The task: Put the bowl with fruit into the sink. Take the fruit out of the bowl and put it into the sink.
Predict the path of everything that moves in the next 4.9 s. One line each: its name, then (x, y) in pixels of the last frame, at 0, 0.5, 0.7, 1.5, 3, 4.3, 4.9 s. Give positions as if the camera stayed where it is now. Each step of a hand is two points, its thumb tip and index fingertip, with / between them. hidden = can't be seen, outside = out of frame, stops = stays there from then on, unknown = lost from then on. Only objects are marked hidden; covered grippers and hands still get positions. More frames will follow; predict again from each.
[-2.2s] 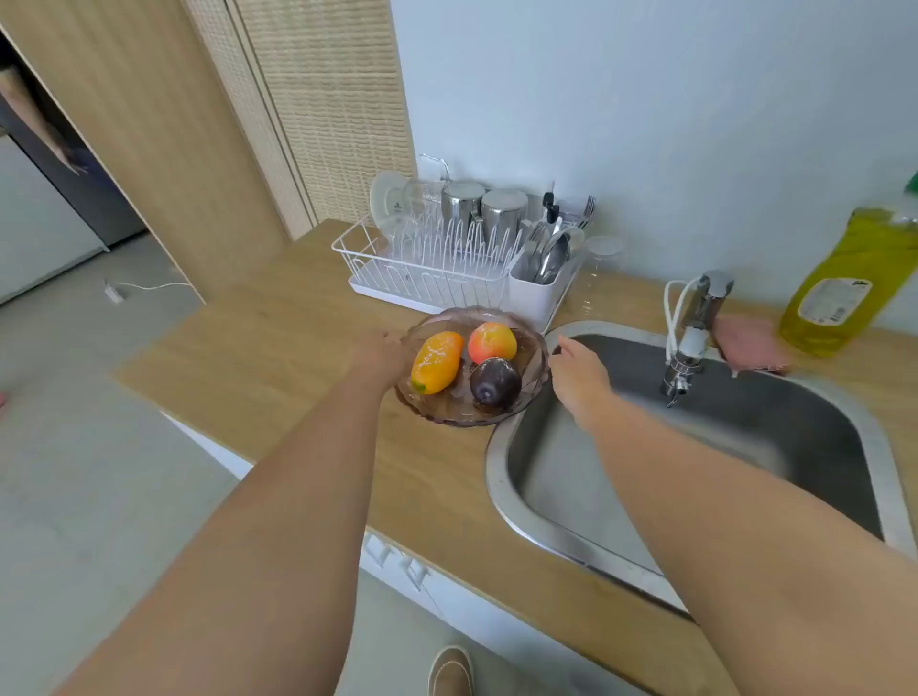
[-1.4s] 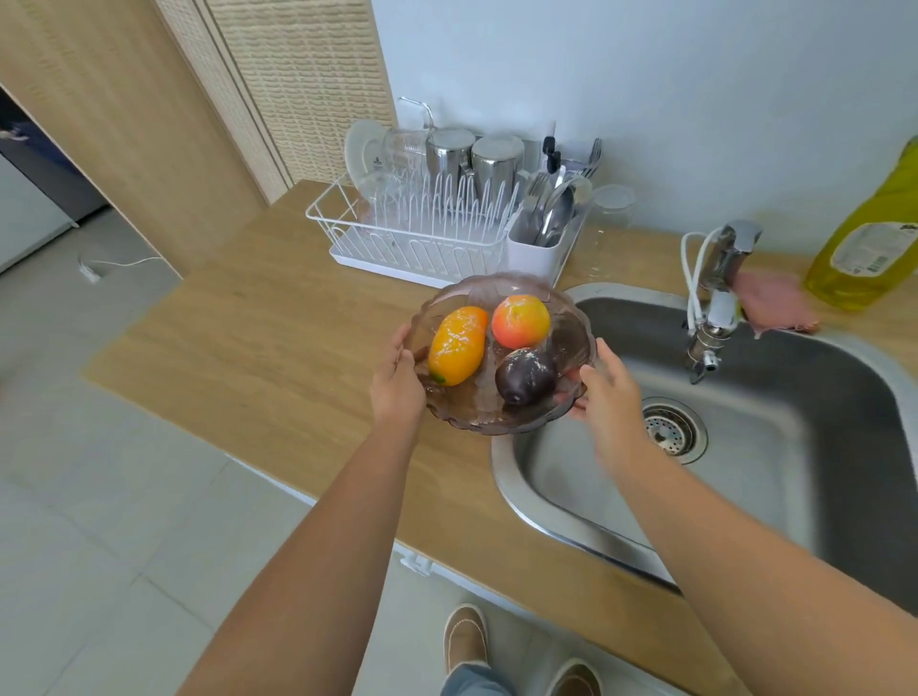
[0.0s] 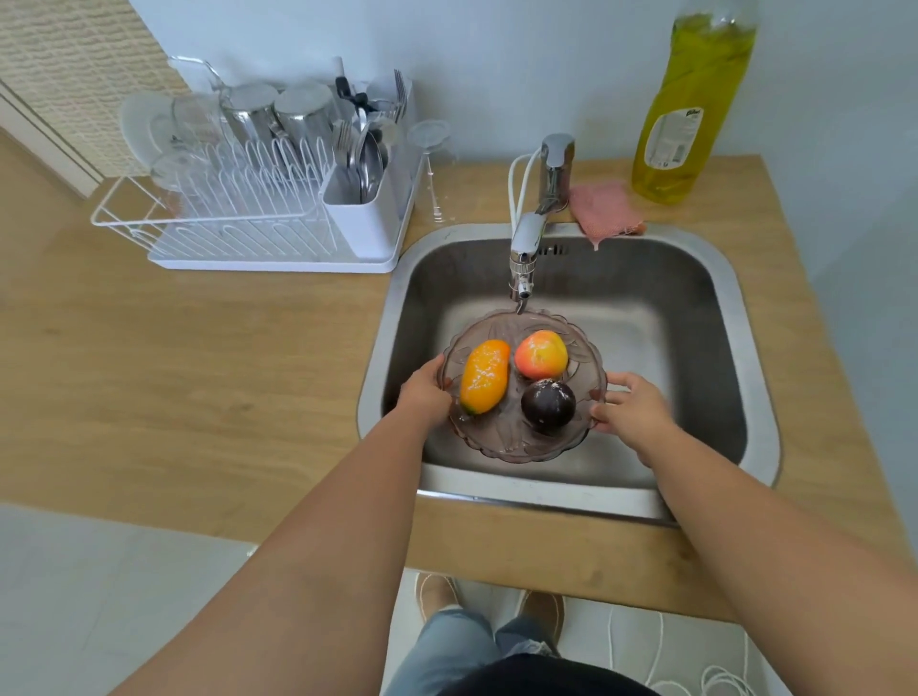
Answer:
red-yellow peach: (541, 356) (541, 361) (542, 365) (542, 365) (542, 365) (534, 366) (636, 413)
orange-yellow mango: (485, 376) (485, 382) (484, 379) (493, 368) (634, 328) (623, 324) (623, 324)
dark purple plum: (548, 405) (546, 412) (545, 411) (542, 410) (632, 367) stops
left hand: (445, 404)/(442, 362) (452, 401)/(451, 358) (471, 405)/(454, 343) (509, 393)/(477, 348) (609, 352)/(634, 306) (467, 340)/(475, 330) (466, 338)/(471, 330)
right hand: (594, 413)/(599, 384) (589, 420)/(601, 381) (565, 418)/(574, 369) (529, 433)/(554, 390) (611, 379)/(652, 354) (518, 391)/(543, 343) (620, 445)/(653, 388)

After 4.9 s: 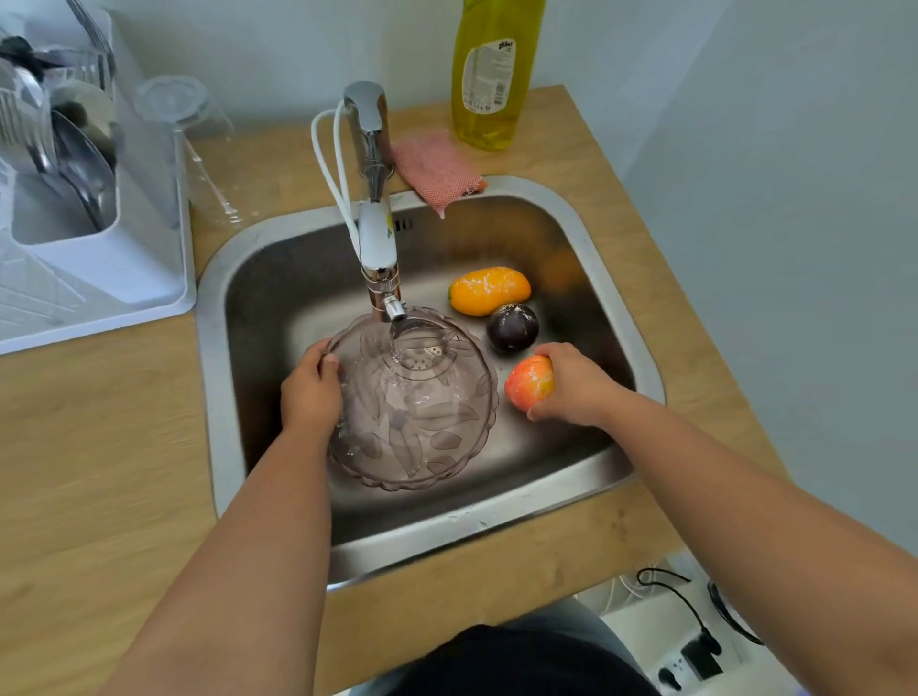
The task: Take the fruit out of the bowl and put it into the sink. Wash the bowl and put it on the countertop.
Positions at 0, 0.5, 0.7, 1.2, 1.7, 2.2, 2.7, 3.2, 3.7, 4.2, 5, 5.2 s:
smoky glass bowl: (412, 397) (409, 398) (412, 395) (398, 367) (386, 350) (387, 343) (394, 349) (437, 374) (428, 375) (431, 401) (431, 400) (419, 387)
left hand: (326, 355)/(327, 342) (323, 359)/(332, 357) (321, 360)/(332, 357) (302, 368)/(311, 347) (281, 356)/(261, 324) (272, 352)/(269, 320) (280, 352)/(278, 322) (328, 372)/(336, 342) (317, 370)/(323, 339) (325, 386)/(329, 359) (322, 383)/(328, 355) (310, 370)/(320, 341)
right hand: (525, 417)/(536, 348) (521, 417)/(538, 347) (523, 413)/(545, 334) (434, 194)/(433, 150) (367, 149)/(359, 112) (365, 120)/(356, 93) (369, 100)/(380, 75) (400, 438)/(375, 403) (402, 388)/(387, 344) (385, 384)/(388, 331) (352, 411)/(339, 354) (382, 452)/(340, 436)

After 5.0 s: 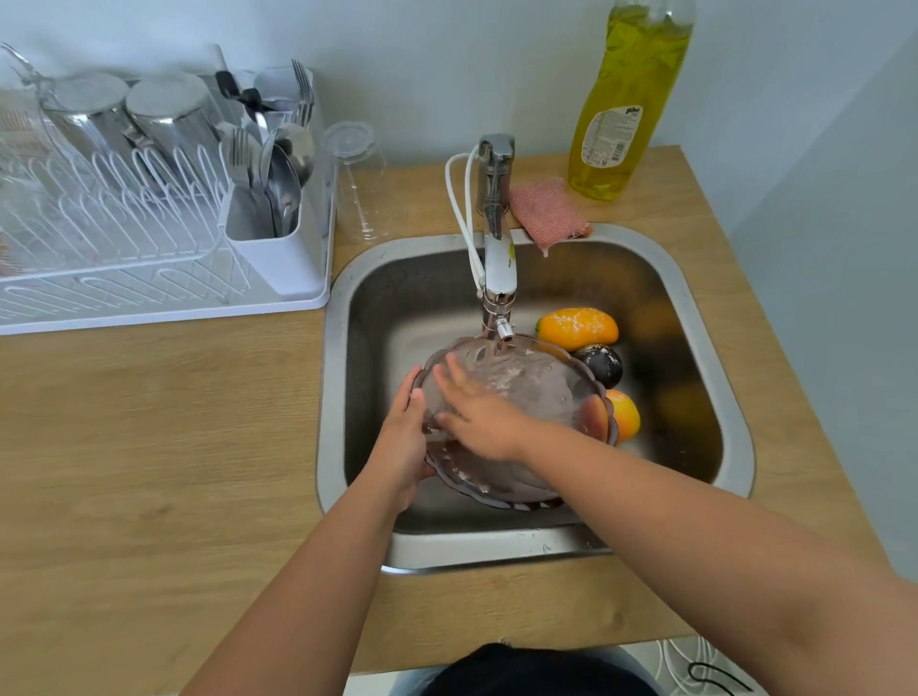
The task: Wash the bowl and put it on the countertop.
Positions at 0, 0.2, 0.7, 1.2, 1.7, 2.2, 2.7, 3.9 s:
smoky glass bowl: (515, 419) (505, 406) (509, 383) (494, 368) (457, 376) (463, 385) (465, 372) (498, 401)
left hand: (418, 387)/(425, 363) (409, 374)/(421, 350) (404, 364)/(426, 345) (396, 360)/(414, 339) (372, 362)/(370, 348) (379, 372)/(379, 356) (371, 370)/(374, 354) (397, 385)/(406, 374)
right hand: (438, 417)/(433, 364) (461, 460)/(425, 438) (442, 445)/(427, 415) (454, 461)/(437, 420) (468, 467)/(458, 446) (501, 392)/(494, 353) (444, 465)/(432, 435) (437, 408)/(427, 377)

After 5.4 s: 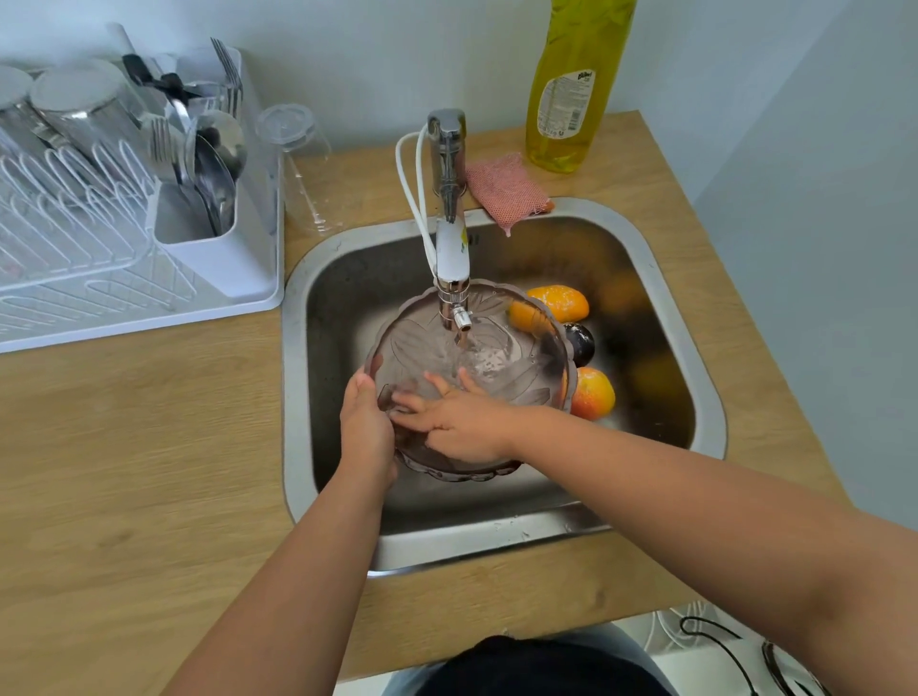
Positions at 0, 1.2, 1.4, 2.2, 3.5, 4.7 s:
smoky glass bowl: (470, 379) (403, 373) (407, 368) (428, 364) (359, 344) (338, 353)
left hand: (363, 376)/(387, 360) (348, 382)/(319, 349) (351, 365)/(337, 327) (373, 358)/(358, 317) (372, 395)/(330, 306) (257, 421)/(203, 338)
right hand: (428, 428)/(386, 408) (417, 446)/(407, 445) (435, 446)/(426, 440) (451, 362)/(460, 321) (400, 431)/(391, 395) (399, 425)/(400, 388)

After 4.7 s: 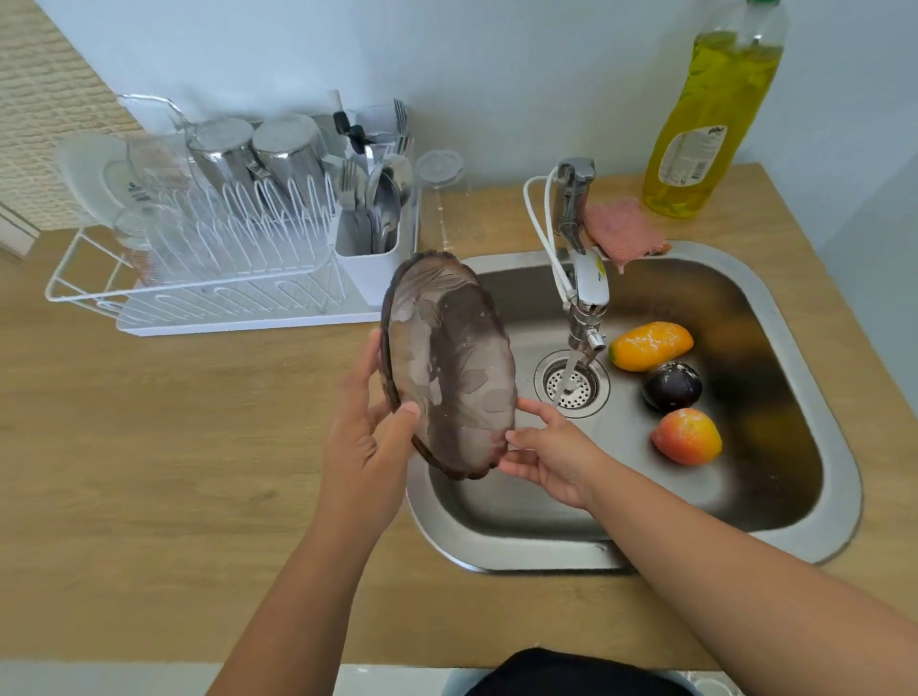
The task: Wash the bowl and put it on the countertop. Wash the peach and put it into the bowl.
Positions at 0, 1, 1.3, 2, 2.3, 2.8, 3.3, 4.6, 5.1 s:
smoky glass bowl: (448, 364) (338, 394) (323, 400) (316, 403) stops
red-yellow peach: (687, 438) (687, 438) (687, 438) (687, 438) (685, 435) (654, 414) (555, 392) (566, 380) (564, 396)
left hand: (408, 406)/(383, 330) (244, 470)/(213, 433) (283, 442)/(259, 398) (653, 436)/(660, 433) (662, 406)/(669, 428) (629, 391)/(637, 396) (531, 367)/(553, 375) (548, 352)/(565, 359) (539, 363)/(564, 370)
right hand: (503, 436)/(505, 403) (421, 387)/(421, 374) (449, 390)/(447, 388) (729, 422)/(725, 409) (722, 417)/(705, 422) (688, 392)/(674, 401) (591, 386)/(575, 366) (593, 371)/(575, 344) (569, 378)/(555, 357)

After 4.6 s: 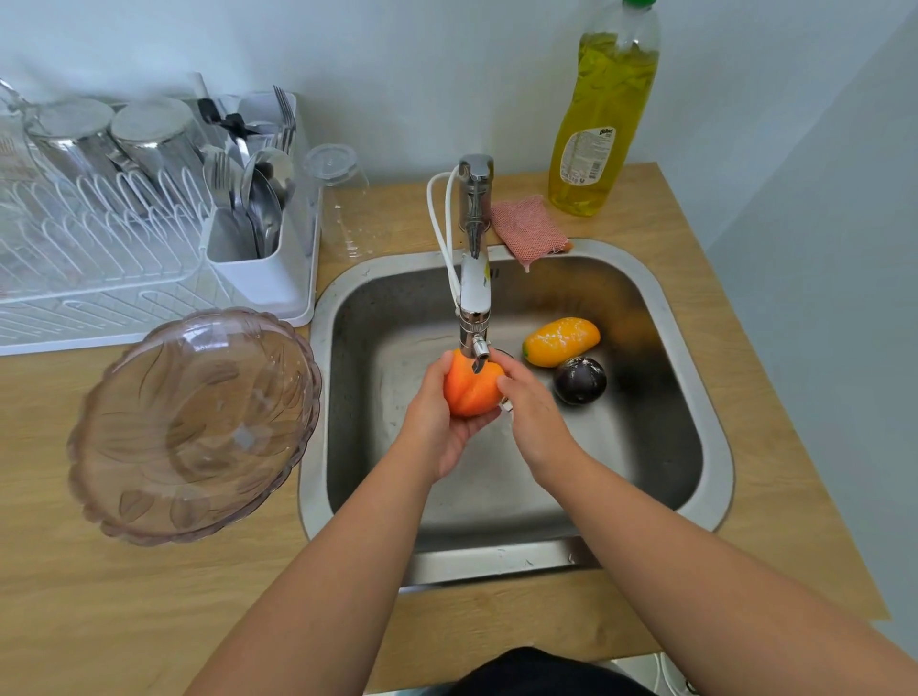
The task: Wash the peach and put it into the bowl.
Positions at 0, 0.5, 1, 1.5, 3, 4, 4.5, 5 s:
red-yellow peach: (473, 385) (471, 401) (471, 396) (486, 406) (443, 397) (407, 423) (207, 369) (218, 384)
left hand: (454, 357)/(474, 363) (446, 368)/(473, 374) (444, 364)/(463, 361) (489, 393)/(493, 359) (405, 372)/(431, 365) (359, 420)/(379, 419) (417, 498)/(425, 485) (411, 520)/(414, 476)
right hand: (496, 375)/(479, 348) (471, 384)/(458, 363) (477, 369)/(472, 357) (487, 358)/(464, 363) (478, 377)/(460, 392) (406, 442)/(436, 387) (205, 385)/(221, 328) (203, 400)/(220, 351)

